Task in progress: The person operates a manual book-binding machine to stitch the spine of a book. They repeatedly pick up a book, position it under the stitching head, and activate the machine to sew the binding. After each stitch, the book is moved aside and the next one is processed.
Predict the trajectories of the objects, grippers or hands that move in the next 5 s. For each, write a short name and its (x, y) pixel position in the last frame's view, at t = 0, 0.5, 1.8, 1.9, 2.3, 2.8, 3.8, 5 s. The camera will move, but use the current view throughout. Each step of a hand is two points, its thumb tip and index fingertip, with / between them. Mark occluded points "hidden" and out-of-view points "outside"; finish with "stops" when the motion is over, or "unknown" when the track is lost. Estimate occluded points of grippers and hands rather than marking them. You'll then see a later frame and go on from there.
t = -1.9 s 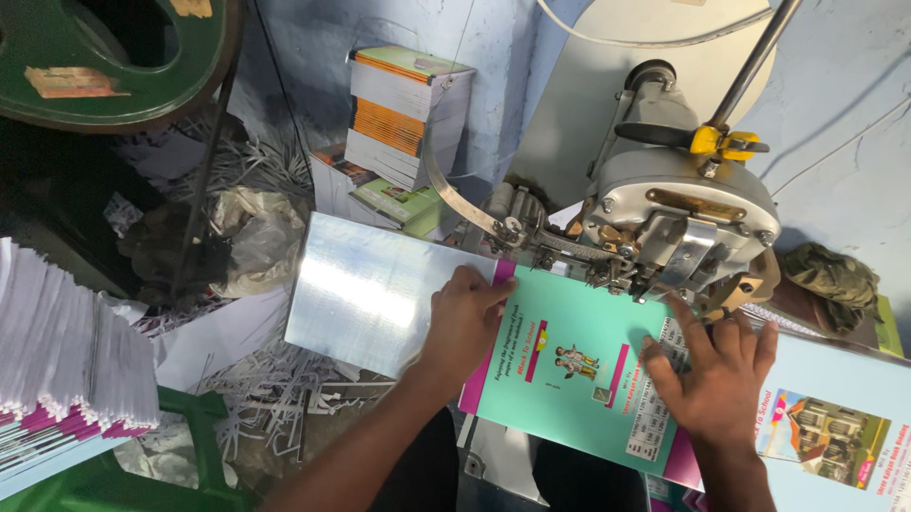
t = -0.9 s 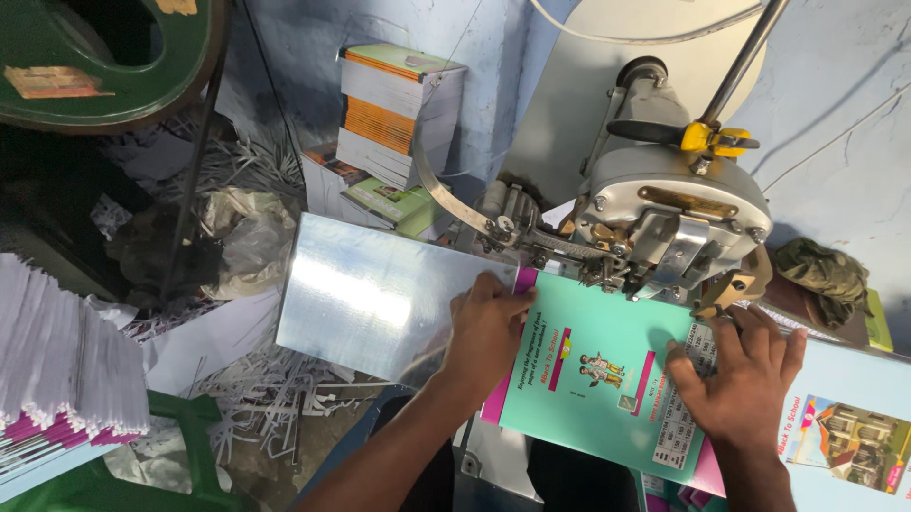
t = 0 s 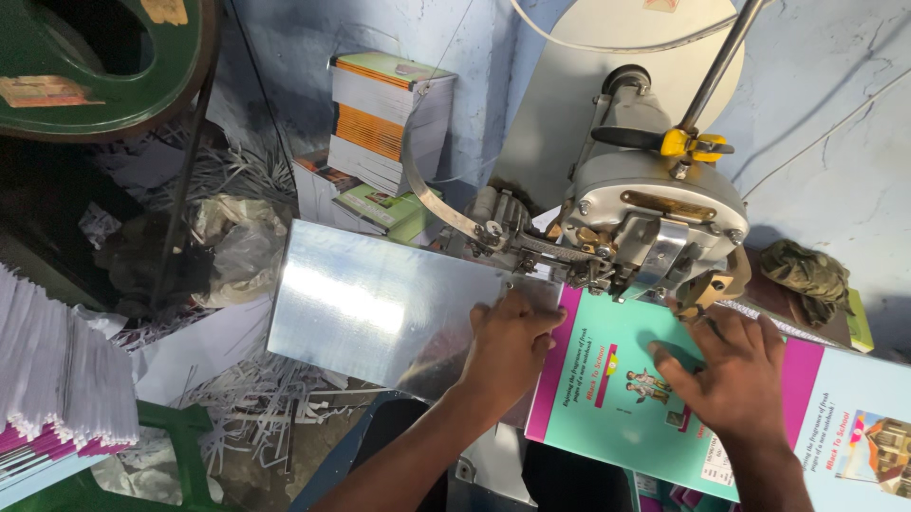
teal and magenta notebook: (747, 408) (760, 415) (795, 420) (801, 417) (819, 416) (857, 449) outside outside
left hand: (547, 338)/(564, 319) (549, 340)/(568, 322) (576, 355)/(588, 322) (576, 354)/(591, 322) (593, 364)/(615, 326) (627, 395)/(625, 381) (683, 440)/(721, 395) (680, 440)/(695, 389)
right hand: (654, 357)/(676, 310) (663, 359)/(691, 314) (764, 402)/(742, 331) (766, 397)/(752, 335) (802, 377)/(801, 347) (893, 434)/(908, 426) outside (903, 495)/(904, 463)

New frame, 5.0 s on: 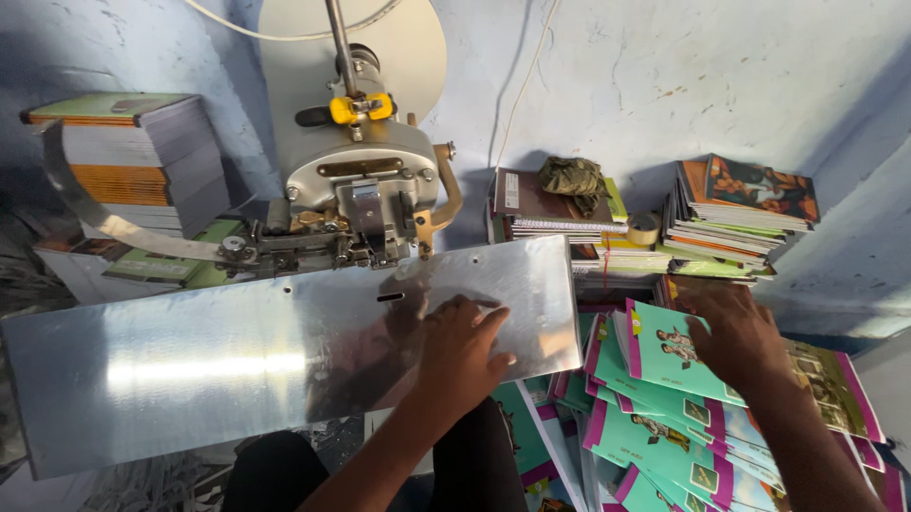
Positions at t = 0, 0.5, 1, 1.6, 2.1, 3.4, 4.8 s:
teal and magenta notebook: (743, 367) (677, 374) (677, 374) hidden hidden hidden hidden
left hand: (509, 360)/(505, 311) (372, 344)/(358, 309) (263, 381)/(222, 337) (180, 430)/(123, 384) outside outside outside
right hand: (690, 321)/(686, 296) (488, 306)/(483, 265) (326, 352)/(328, 315) (212, 353)/(172, 323) (174, 358)/(144, 321) (175, 369)/(157, 328) outside

